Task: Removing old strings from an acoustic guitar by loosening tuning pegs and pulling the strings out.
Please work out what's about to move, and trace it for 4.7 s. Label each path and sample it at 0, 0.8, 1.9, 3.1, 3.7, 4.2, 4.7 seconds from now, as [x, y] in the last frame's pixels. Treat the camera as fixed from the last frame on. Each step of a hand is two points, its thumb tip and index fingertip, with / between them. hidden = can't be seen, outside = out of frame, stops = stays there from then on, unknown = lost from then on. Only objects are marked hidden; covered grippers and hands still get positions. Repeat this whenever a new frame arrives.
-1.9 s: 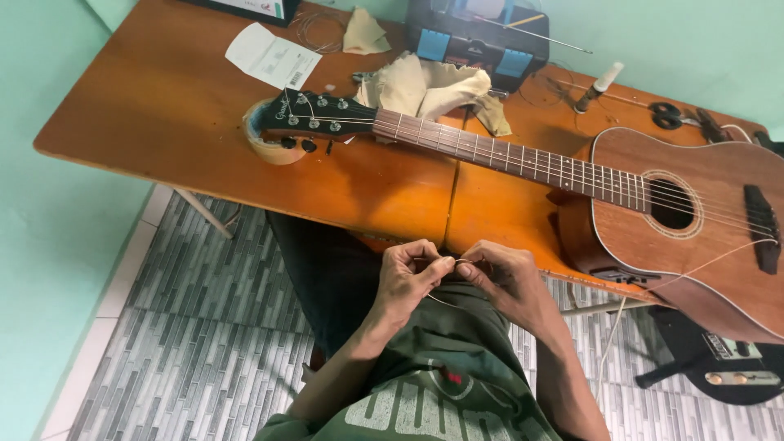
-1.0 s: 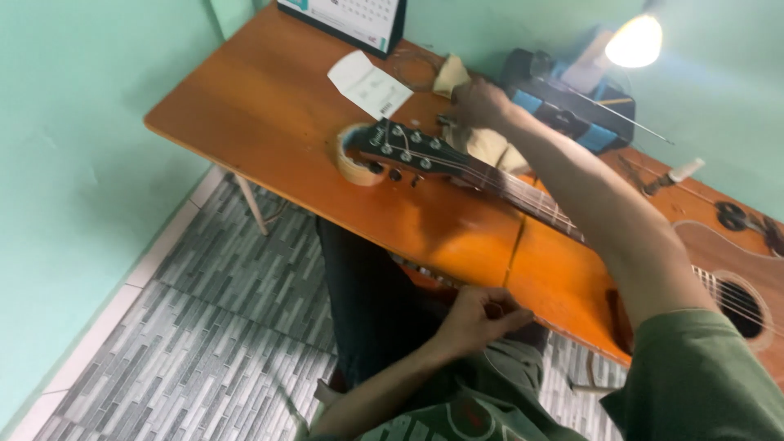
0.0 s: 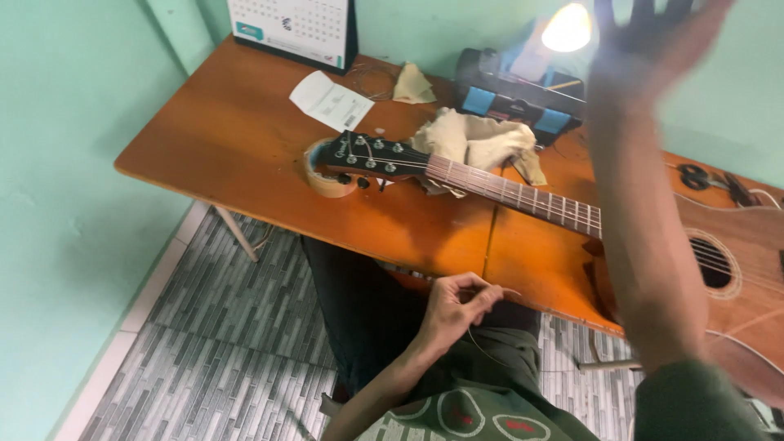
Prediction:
loose bronze guitar string: [483, 349] [495, 349] [518, 313] [510, 368] [519, 320] [518, 377] [516, 383]
metal pliers: [462, 178] [539, 331] [545, 318] [530, 320] [535, 327] [541, 330] [532, 328]
left hand: [501, 292]/[499, 299] [506, 299]/[503, 303] [518, 316]/[516, 315] [516, 313]/[513, 310] [524, 324]/[523, 314] [530, 330]/[533, 328] [522, 328]/[525, 329]

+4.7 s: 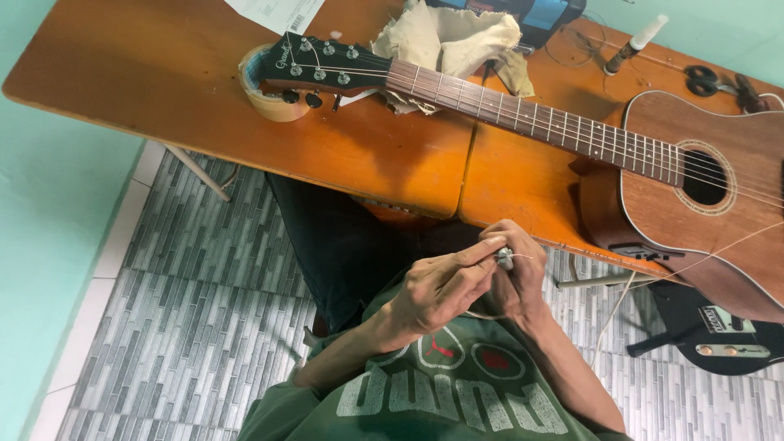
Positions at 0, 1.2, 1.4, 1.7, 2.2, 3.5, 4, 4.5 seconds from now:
loose bronze guitar string: [485, 317] [488, 325] [491, 330] [492, 329] [492, 336] stops
right hand: [488, 246]/[480, 244] [488, 257]/[490, 272] [524, 255]/[505, 240] [524, 265]/[502, 244] [506, 263]/[486, 255] [503, 256]/[487, 254] [500, 257]/[491, 265] [492, 262]/[493, 280]

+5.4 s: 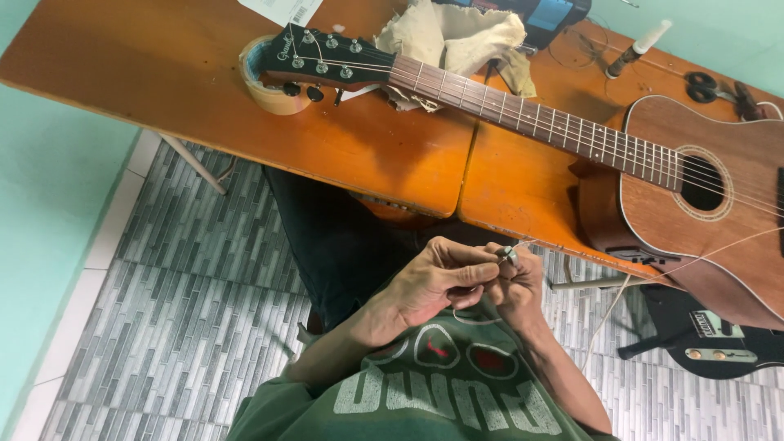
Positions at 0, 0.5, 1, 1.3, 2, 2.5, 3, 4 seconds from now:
loose bronze guitar string: [478, 322] [478, 336] [481, 333] [485, 332] [490, 337] [491, 342] [491, 341] [489, 333]
metal pliers: [510, 256] [517, 259] [510, 258] [509, 260] [517, 264] [520, 257] [526, 253] [507, 254]
left hand: [493, 271]/[508, 261] [499, 275]/[511, 268] [495, 267]/[503, 260] [496, 272]/[498, 261] [489, 263]/[493, 259] [489, 263]/[493, 265] [491, 258]/[492, 261] [487, 253]/[487, 257]
right hand: [472, 274]/[498, 293] [497, 290]/[493, 277] [491, 257]/[487, 272] [486, 256]/[489, 277] [503, 266]/[483, 258] [514, 265]/[496, 259] [521, 247]/[506, 254] [509, 265]/[492, 251]

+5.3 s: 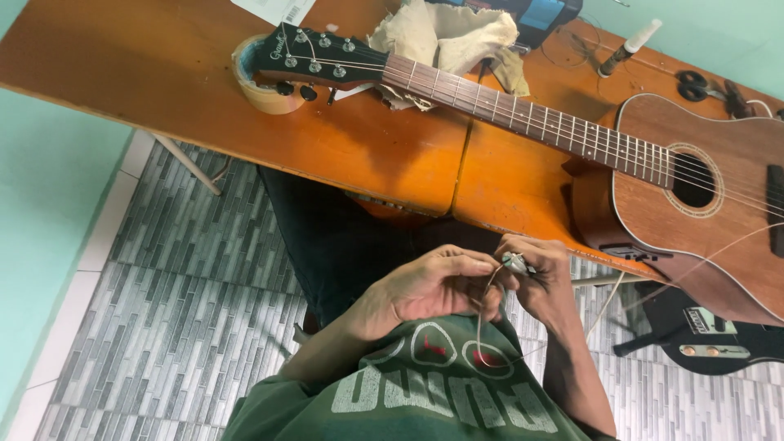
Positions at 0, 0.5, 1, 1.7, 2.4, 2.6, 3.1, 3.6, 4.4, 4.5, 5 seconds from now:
loose bronze guitar string: [488, 363] [486, 354] [482, 338] [486, 348] [487, 348] [489, 349] [489, 333] [494, 334] [494, 350] [496, 351] [494, 336]
metal pliers: [518, 263] [502, 262] [499, 261] [499, 258] [505, 252] [507, 253] [512, 245] [516, 235] [506, 243] [503, 243] [509, 263]
left hand: [489, 272]/[515, 281] [480, 272]/[493, 292] [479, 273]/[455, 293] [475, 268]/[481, 297] [471, 262]/[495, 294] [478, 264]/[496, 293] [477, 241]/[484, 273] [474, 237]/[480, 271] [480, 245]/[491, 277] [482, 245]/[492, 273] [489, 267]/[485, 293]
right hand: [498, 263]/[502, 282] [487, 268]/[496, 295] [511, 265]/[487, 268] [519, 267]/[487, 260] [523, 269]/[487, 254] [525, 266]/[487, 252] [511, 257]/[496, 254] [512, 243]/[501, 233] [494, 246]/[490, 259] [491, 245]/[490, 261] [498, 273]/[490, 286]

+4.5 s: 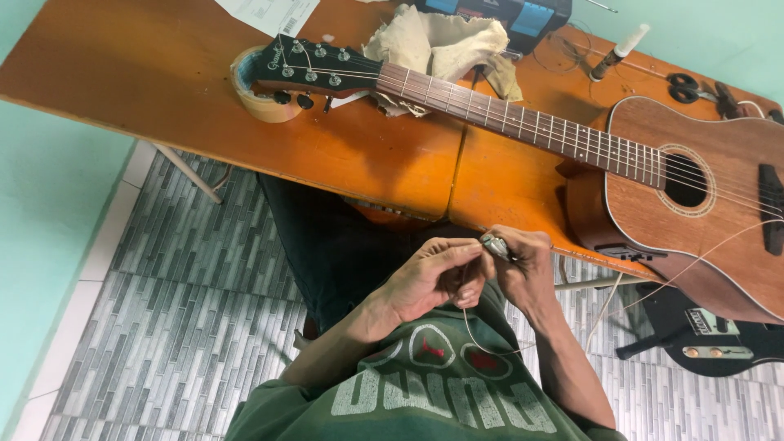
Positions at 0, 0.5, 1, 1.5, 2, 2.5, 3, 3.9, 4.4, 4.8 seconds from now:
loose bronze guitar string: [492, 353] [490, 337] [483, 319] [490, 349] [488, 345] [488, 347] [490, 349] [488, 340] [490, 348] [489, 335]
metal pliers: [499, 246] [505, 265] [506, 258] [514, 242] [511, 243] [500, 243] [511, 244] [507, 247] [512, 239] [513, 243]
left hand: [477, 248]/[487, 275] [484, 270]/[480, 295] [479, 264]/[483, 290] [482, 257]/[503, 257] [480, 242]/[490, 246] [476, 241]/[485, 245] [483, 251]/[487, 242] [481, 253]/[487, 245] [476, 252]/[483, 242] [480, 257]/[488, 249]
right hand: [486, 248]/[486, 264] [494, 276]/[486, 289] [495, 269]/[480, 277] [503, 250]/[488, 252] [516, 255]/[495, 241] [506, 255]/[494, 237] [508, 255]/[499, 262] [495, 268]/[489, 275] [498, 246]/[495, 258] [502, 267]/[489, 270]

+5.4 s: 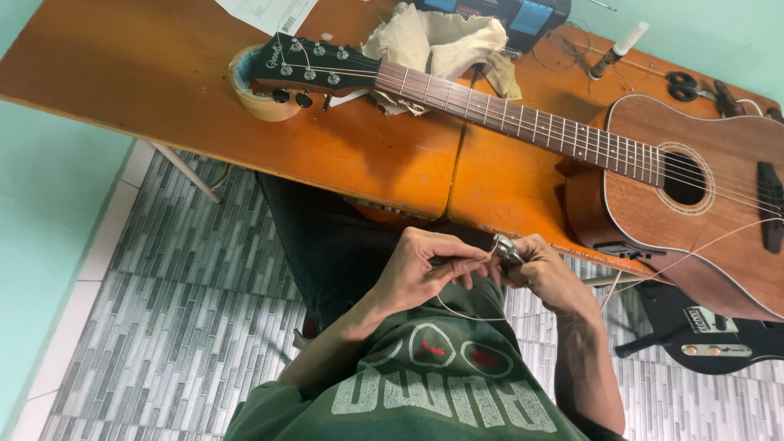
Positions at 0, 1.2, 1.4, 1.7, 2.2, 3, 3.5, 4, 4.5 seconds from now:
loose bronze guitar string: [485, 320] [485, 329] [478, 308] [475, 314] [467, 293] [465, 287] [450, 273] [464, 282] [466, 274]
metal pliers: [510, 251] [503, 242] [501, 242] [500, 242] [492, 249] [489, 249] [487, 250] [492, 217] [438, 172]
left hand: [480, 262]/[490, 259] [476, 243]/[476, 246] [467, 248]/[460, 259] [468, 236]/[456, 256] [467, 230]/[452, 254] [462, 232]/[444, 252] [449, 226]/[436, 252] [434, 218]/[434, 240] [413, 219]/[418, 243]
right hand: [509, 285]/[495, 281] [495, 266]/[475, 260] [497, 267]/[477, 260] [495, 264]/[476, 261] [485, 264]/[467, 266] [488, 267]/[467, 266] [485, 265]/[467, 265] [491, 240]/[477, 219] [439, 186]/[435, 170]

